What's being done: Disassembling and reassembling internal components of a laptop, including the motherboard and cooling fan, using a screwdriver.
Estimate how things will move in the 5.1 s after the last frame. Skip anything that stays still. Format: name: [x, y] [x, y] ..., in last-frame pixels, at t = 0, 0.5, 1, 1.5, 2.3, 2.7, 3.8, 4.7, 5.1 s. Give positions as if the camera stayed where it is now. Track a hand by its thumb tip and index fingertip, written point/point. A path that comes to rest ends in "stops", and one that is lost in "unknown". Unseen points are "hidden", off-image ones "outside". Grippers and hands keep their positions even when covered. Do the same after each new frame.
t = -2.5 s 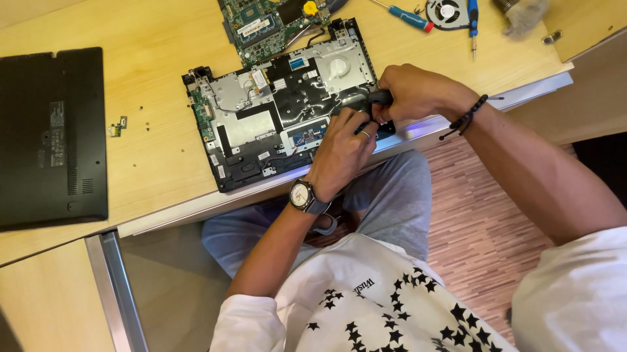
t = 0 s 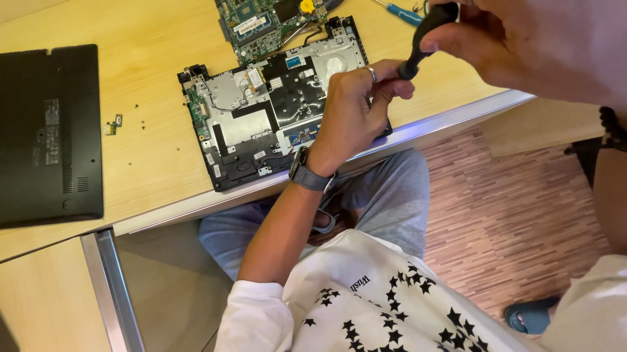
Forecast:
black-handled long screwdriver: [416, 57] [407, 75] [415, 73] [423, 57] [417, 47] [465, 47] [382, 23] stops
green laptop motherboard: [257, 23] [257, 23] [257, 23] [257, 23] [257, 23] [257, 23] [229, 9] [292, 77] [285, 86]
small wireless card with white label: [255, 77] [255, 77] [255, 77] [255, 77] [255, 77] [255, 77] [224, 72] [222, 75] [235, 76]
left hand: [395, 83]/[413, 78] [442, 87]/[433, 52] [436, 76]/[429, 54] [410, 75]/[425, 43] [409, 70]/[422, 37] [242, 83]/[224, 54] [247, 80]/[228, 61] [240, 79]/[228, 72] [243, 94]/[236, 86]
right hand: [433, 41]/[461, 26] [408, 65]/[506, 44] [404, 68]/[514, 51] [406, 95]/[484, 35] [410, 51]/[485, 28] [481, 56]/[492, 54] [290, 41]/outside [355, 108]/[323, 62] [344, 109]/[314, 65]

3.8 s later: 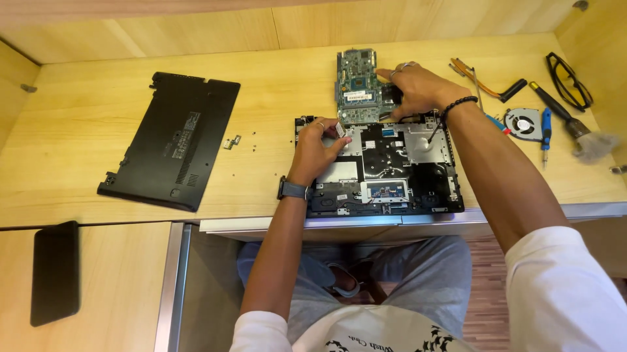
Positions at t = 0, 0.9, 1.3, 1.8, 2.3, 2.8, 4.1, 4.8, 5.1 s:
green laptop motherboard: [361, 90] [401, 148] [393, 152] [398, 152] [395, 147] [388, 158] [385, 162] stops
small wireless card with white label: [339, 130] [337, 132] [355, 136] stops
left hand: [351, 140]/[340, 123] [347, 138]/[339, 131] [354, 150]/[350, 143] [358, 193]/[362, 190] [356, 208]/[358, 216] [358, 208]/[360, 210] stops
right hand: [391, 120]/[376, 70] [436, 184]/[417, 142] [425, 183]/[409, 142] [431, 183]/[416, 142] [424, 173]/[414, 136] [419, 184]/[408, 148] [414, 196]/[405, 155] stops

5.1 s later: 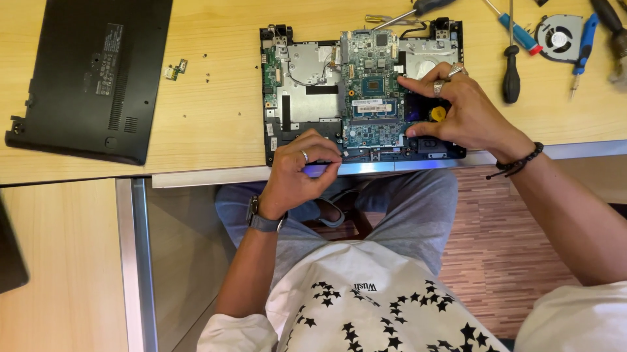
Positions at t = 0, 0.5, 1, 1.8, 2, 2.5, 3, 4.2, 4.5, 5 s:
green laptop motherboard: [375, 95] [379, 93] [380, 97] [378, 100] [379, 99] [381, 97] [388, 91] [476, 66] [414, 109] [420, 70]
left hand: [342, 160]/[341, 162] [341, 160]/[340, 162] [342, 158]/[341, 161] [340, 159]/[339, 163] [343, 161]/[341, 155] [314, 62]/[334, 65] [344, 120]/[343, 94] [331, 136]/[334, 125] [348, 70]/[352, 52] [363, 96]/[340, 85]
right hand: [409, 136]/[400, 81] [414, 132]/[406, 78] [417, 139]/[406, 85] [418, 139]/[409, 88] [419, 138]/[419, 98] [419, 138]/[417, 94] [428, 131]/[425, 78] [508, 121]/[505, 74] [458, 155]/[453, 97] [495, 79]/[494, 46]

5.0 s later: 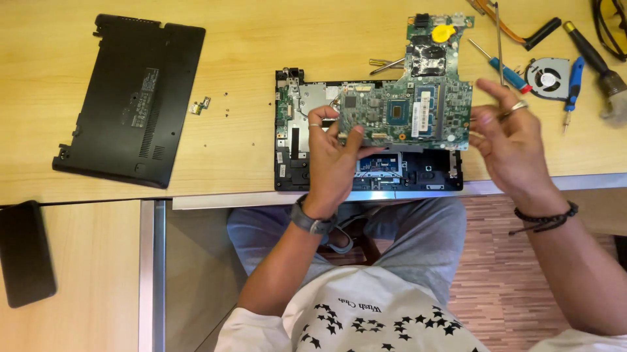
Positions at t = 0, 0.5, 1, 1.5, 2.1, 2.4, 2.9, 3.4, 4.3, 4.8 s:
green laptop motherboard: [409, 106] [395, 139] [451, 117] [426, 114] [394, 120] [395, 122] [391, 113] [394, 110] [390, 108] [398, 101]
left hand: [360, 128]/[339, 119] [356, 184]/[332, 124] [378, 170]/[381, 162] [366, 136]/[373, 85] [389, 183]/[351, 144] [392, 202]/[366, 163] [372, 180]/[358, 159] [371, 176]/[360, 156] [351, 185]/[350, 181] [344, 179]/[353, 184]
right hand: [480, 112]/[480, 83] [432, 152]/[437, 124] [466, 72]/[453, 70] [441, 71]/[432, 61] [411, 164]/[416, 84] [423, 144]/[399, 82] [420, 144]/[402, 69] [426, 129]/[414, 59] [432, 126]/[419, 56] [444, 115]/[435, 65]

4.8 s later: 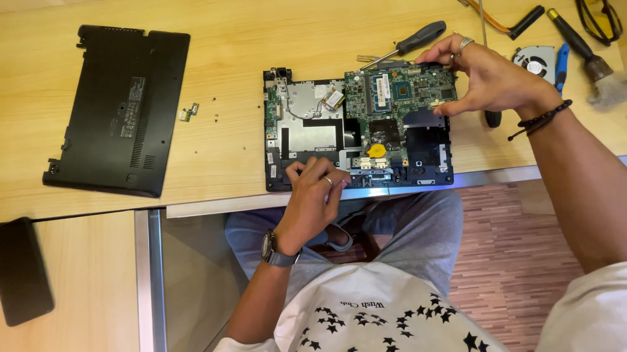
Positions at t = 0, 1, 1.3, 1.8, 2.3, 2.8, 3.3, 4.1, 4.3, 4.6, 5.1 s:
green laptop motherboard: [390, 100] [385, 110] [386, 110] [379, 109] [397, 90] [386, 118] [387, 126] [393, 134] [390, 134] [382, 137] [378, 139]
left hand: [340, 179]/[349, 183] [341, 124]/[332, 85] [342, 111]/[329, 90] [339, 106]/[326, 88] [360, 80]/[365, 74] [354, 138]/[354, 139] [372, 148]/[350, 152] [385, 163]/[364, 137] [383, 164]/[365, 138] [374, 167]/[360, 139] [342, 164]/[348, 150]
right hand: [436, 111]/[425, 62] [425, 126]/[428, 79] [426, 126]/[428, 80] [418, 127]/[407, 73] [456, 103]/[477, 44] [454, 161]/[451, 133] [440, 176]/[456, 153] [451, 170]/[453, 161] [446, 165]/[456, 135] [451, 155]/[444, 129] [425, 154]/[422, 134]

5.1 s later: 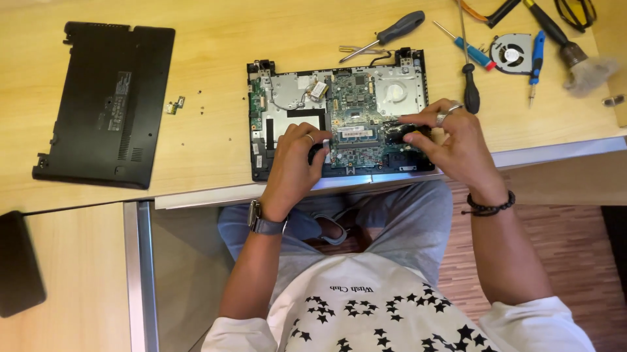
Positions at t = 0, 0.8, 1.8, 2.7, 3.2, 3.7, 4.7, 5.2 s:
open laptop chassis: [340, 119] [340, 119] [340, 119] [340, 119] [340, 119] [340, 119] [336, 125] [287, 138]
left hand: [326, 151]/[331, 137] [318, 100]/[309, 80] [322, 97]/[317, 80] [328, 103]/[312, 87] [321, 163]/[322, 157] [326, 162]/[327, 157] [318, 175]/[318, 167] [267, 188]/[268, 183]
right hand: [405, 139]/[401, 118] [354, 130]/[348, 114] [341, 99]/[333, 78] [339, 102]/[334, 79] [418, 136]/[421, 124] [353, 162]/[349, 152] [383, 156]/[399, 152] [337, 228]/[343, 219]

